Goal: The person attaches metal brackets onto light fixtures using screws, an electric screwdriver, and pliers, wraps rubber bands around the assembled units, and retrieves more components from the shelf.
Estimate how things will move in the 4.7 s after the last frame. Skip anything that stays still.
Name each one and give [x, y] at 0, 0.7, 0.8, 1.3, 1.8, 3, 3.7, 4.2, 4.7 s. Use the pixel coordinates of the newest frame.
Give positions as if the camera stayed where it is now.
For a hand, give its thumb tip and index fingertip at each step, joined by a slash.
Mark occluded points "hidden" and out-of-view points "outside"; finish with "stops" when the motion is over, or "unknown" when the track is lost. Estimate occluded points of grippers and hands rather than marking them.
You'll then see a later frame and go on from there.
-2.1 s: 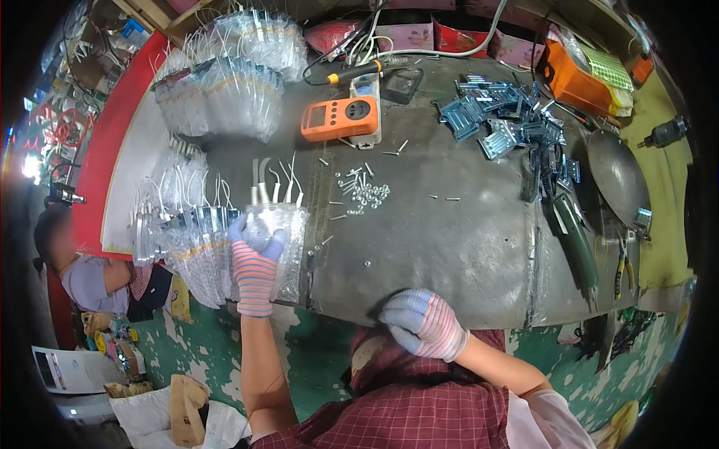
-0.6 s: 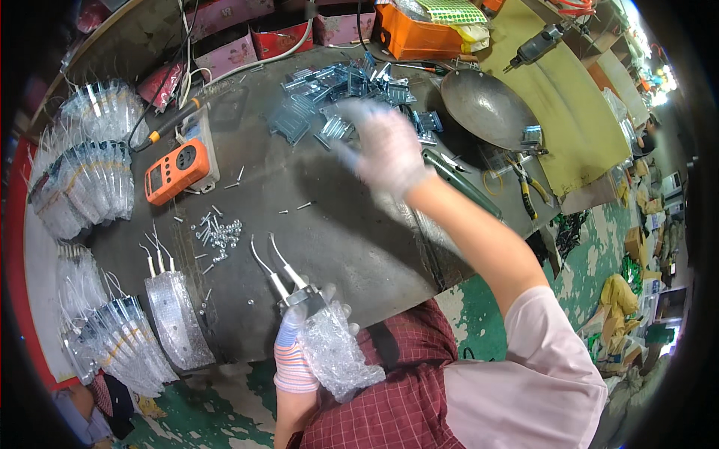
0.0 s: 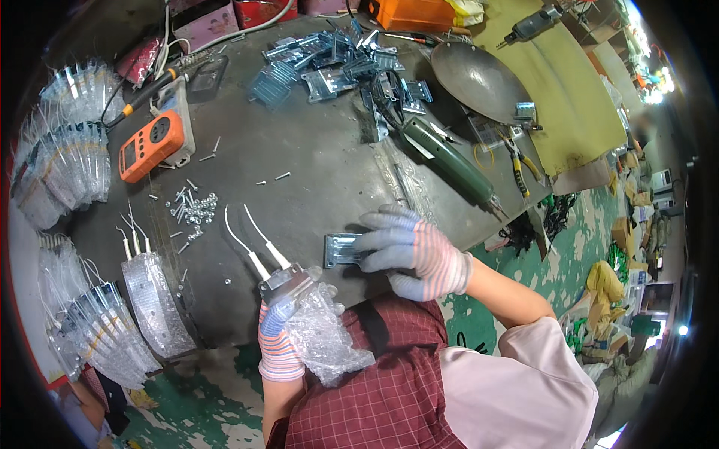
bubble-wrapped fixture with white wires: [318, 328] [332, 329] [330, 332] [282, 327] [262, 324] [266, 322] [315, 335] [350, 285] [448, 235]
metal bracket: [344, 249] [307, 272] [304, 275] [244, 279] [214, 276] [215, 272] [260, 259] [309, 218] [412, 178]
small silver screw: [207, 157] [207, 157] [207, 157] [207, 157] [173, 164] hidden hidden hidden hidden
left hand: [284, 296]/[301, 271] [313, 303]/[314, 267] [314, 304]/[312, 270] [227, 301]/[261, 279] [202, 300]/[253, 277] [206, 296]/[248, 271] [282, 295]/[273, 270] [347, 251]/[310, 212] [258, 85]/[242, 82]
right hand: [391, 279]/[372, 265] [310, 264]/[306, 243] [312, 266]/[305, 245] [266, 270]/[249, 240] [212, 181]/[210, 168] [223, 153]/[221, 138] [269, 294]/[267, 273] [347, 275]/[328, 217] [467, 236]/[430, 187]

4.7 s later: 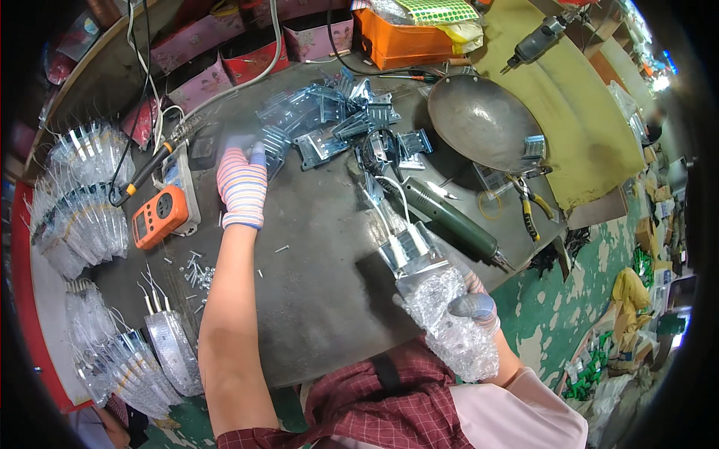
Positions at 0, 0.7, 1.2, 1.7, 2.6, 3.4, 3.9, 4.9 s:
bubble-wrapped fixture with white wires: [440, 305] [446, 335] [423, 341] [381, 366] [373, 369] [354, 376] [357, 378] [361, 377]
metal bracket: [407, 249] [410, 285] [386, 288] [341, 315] [328, 325] [333, 322] [334, 323] [343, 331]
metal bracket: hidden hidden [295, 287] [321, 334] [318, 331] [325, 325] [326, 325] [335, 333]
metal bracket: [273, 152] [297, 177] [305, 222] stops
green electric screwdriver: [449, 220] [449, 220] [449, 220] [449, 220] [449, 220] [449, 220] [504, 231] [449, 300]
left hand: [259, 145]/[244, 141] [280, 161]/[278, 140] [284, 282]/[274, 276] [301, 329]/[290, 325] [301, 325]/[291, 329] [326, 336]/[322, 331] [326, 336]/[322, 331] [332, 348]/[329, 341]
right hand: [458, 308]/[427, 254] [458, 340]/[433, 272] [441, 342]/[414, 279] [386, 368]/[360, 309] [366, 373]/[343, 320] [396, 321]/[394, 293] [489, 253]/[477, 211] [473, 284]/[453, 263]

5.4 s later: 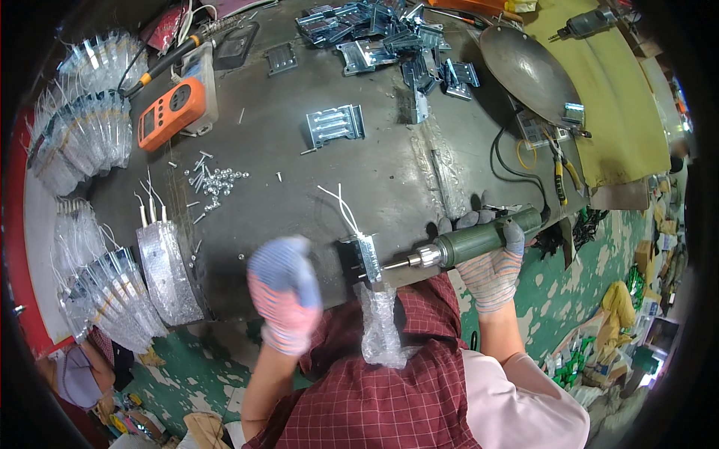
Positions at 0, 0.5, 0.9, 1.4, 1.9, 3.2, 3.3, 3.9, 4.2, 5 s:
bubble-wrapped fixture with white wires: [380, 314] [380, 314] [375, 317] [375, 317] [376, 317] [370, 321] [368, 311] [352, 235] stops
metal bracket: [370, 257] [370, 257] [360, 259] [359, 260] [358, 261] [349, 262] [351, 253] [381, 304] stops
metal bracket: [362, 259] [362, 259] [352, 262] [351, 263] [350, 264] [340, 266] [337, 260] [374, 307] stops
green electric screwdriver: [483, 238] [481, 240] [480, 240] [482, 242] [483, 243] [486, 238] [498, 241] [482, 247] stops
left hand: [296, 257]/[296, 242] [245, 184]/[238, 180] [339, 285]/[332, 273] [340, 284]/[333, 275] [345, 283]/[335, 276] [364, 318]/[339, 261] [361, 317]/[336, 273] [346, 307]/[351, 299] [233, 188]/[227, 175] [296, 258]/[295, 249]
right hand: [510, 223]/[489, 196] [510, 225]/[490, 193] [511, 227]/[489, 204] [512, 231]/[494, 209] [509, 234]/[495, 202] [499, 237]/[494, 201] [520, 242]/[514, 201] [510, 239]/[491, 208] [512, 237]/[494, 211] [511, 236]/[487, 201]

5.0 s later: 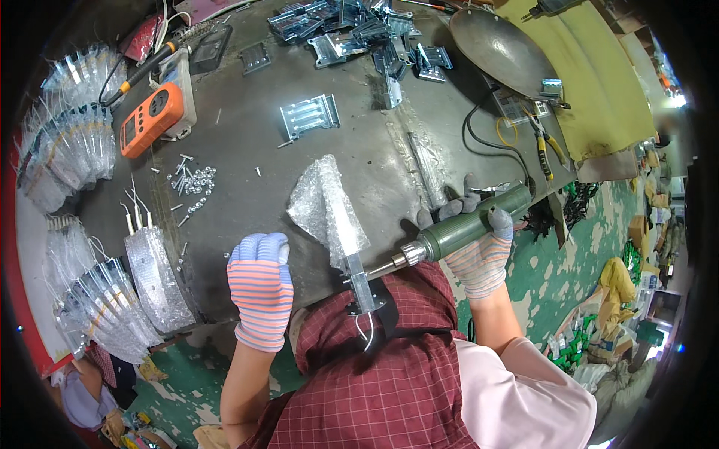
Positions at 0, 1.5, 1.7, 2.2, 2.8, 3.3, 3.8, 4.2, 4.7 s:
bubble-wrapped fixture with white wires: [335, 224] [323, 221] [326, 217] [323, 228] [332, 218] [301, 210] [316, 221] [351, 287] [246, 230]
metal bracket: [357, 294] [343, 300] [344, 296] [327, 299] [330, 297] [332, 296] [327, 334] [305, 321] [281, 306]
green electric screwdriver: [470, 227] [487, 239] [489, 224] [457, 101] [459, 120] stops
yellow rubber band: [507, 132] [507, 132] [507, 132] hidden hidden hidden [375, 245] [321, 245] [298, 287]
left hand: [282, 251]/[280, 242] [329, 288]/[318, 284] [324, 287]/[311, 277] [322, 292]/[327, 250] [318, 299]/[311, 243] [297, 272]/[302, 237] [289, 292]/[342, 249] [345, 334]/[353, 294] [271, 284]/[271, 248]
right hand: [499, 211]/[471, 179] [501, 255]/[499, 199] [510, 231]/[499, 168] [458, 137]/[471, 93] [352, 311]/[346, 296] [498, 139]/[509, 131] [377, 210]/[371, 214] [354, 291]/[317, 228] [352, 306]/[318, 192]

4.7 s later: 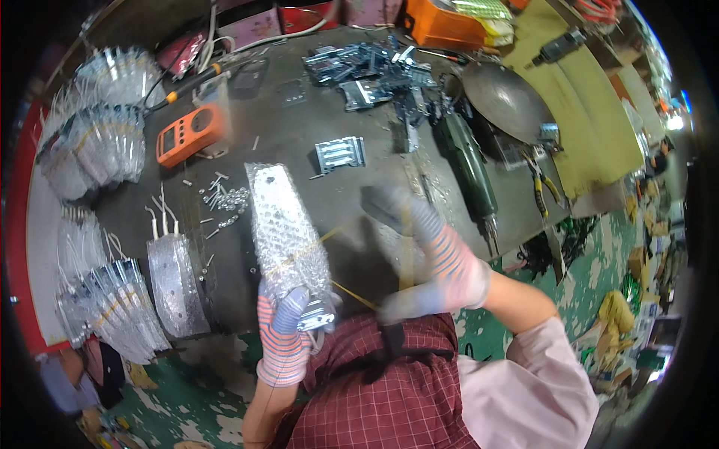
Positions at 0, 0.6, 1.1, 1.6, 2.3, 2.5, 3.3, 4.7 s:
bubble-wrapped fixture with white wires: [288, 247] [237, 342] [85, 332] [93, 331] [88, 335] [87, 322] hidden hidden
metal bracket: [315, 314] [219, 329] [74, 316] [81, 315] hidden hidden hidden hidden
bubble-wrapped fixture with white wires: [176, 285] [176, 285] [176, 285] [176, 285] [176, 285] [176, 285] [314, 275] [332, 318]
left hand: [305, 296]/[303, 266] [270, 361]/[234, 303] [102, 314]/[66, 318] [118, 321]/[76, 322] [128, 322]/[78, 337] [132, 316]/[89, 328] [321, 279]/[274, 268] [312, 291]/[324, 270]
right hand: [385, 311]/[363, 218] [306, 368]/[266, 322] [312, 323]/[296, 316] [313, 324]/[299, 318] [312, 325]/[295, 320] [312, 322]/[297, 317] [321, 302]/[310, 242] [400, 245]/[399, 231]

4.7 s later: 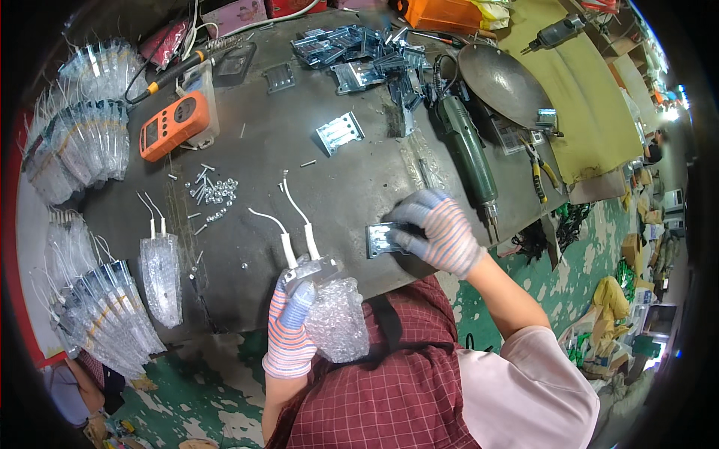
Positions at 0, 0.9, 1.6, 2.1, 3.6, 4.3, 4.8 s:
metal bracket: [339, 132] [339, 132] [339, 132] [339, 132] [339, 132] [338, 118] [310, 268]
bubble-wrapped fixture with white wires: [328, 311] [275, 320] [255, 328] [263, 328] [319, 298] [472, 264] [431, 283]
metal bracket: [385, 239] [225, 284] [198, 302] [210, 292] [272, 234] [438, 195] [389, 224]
left hand: [306, 283]/[318, 261] [215, 308]/[249, 280] [194, 327]/[218, 296] [206, 320]/[220, 289] [300, 280]/[300, 248] [318, 135]/[324, 123] [304, 267]/[293, 257]
right hand: [397, 232]/[396, 217] [254, 237]/[244, 217] [226, 272]/[226, 261] [226, 290]/[237, 271] [314, 303]/[303, 248] [482, 273]/[465, 201] [438, 290]/[418, 224]

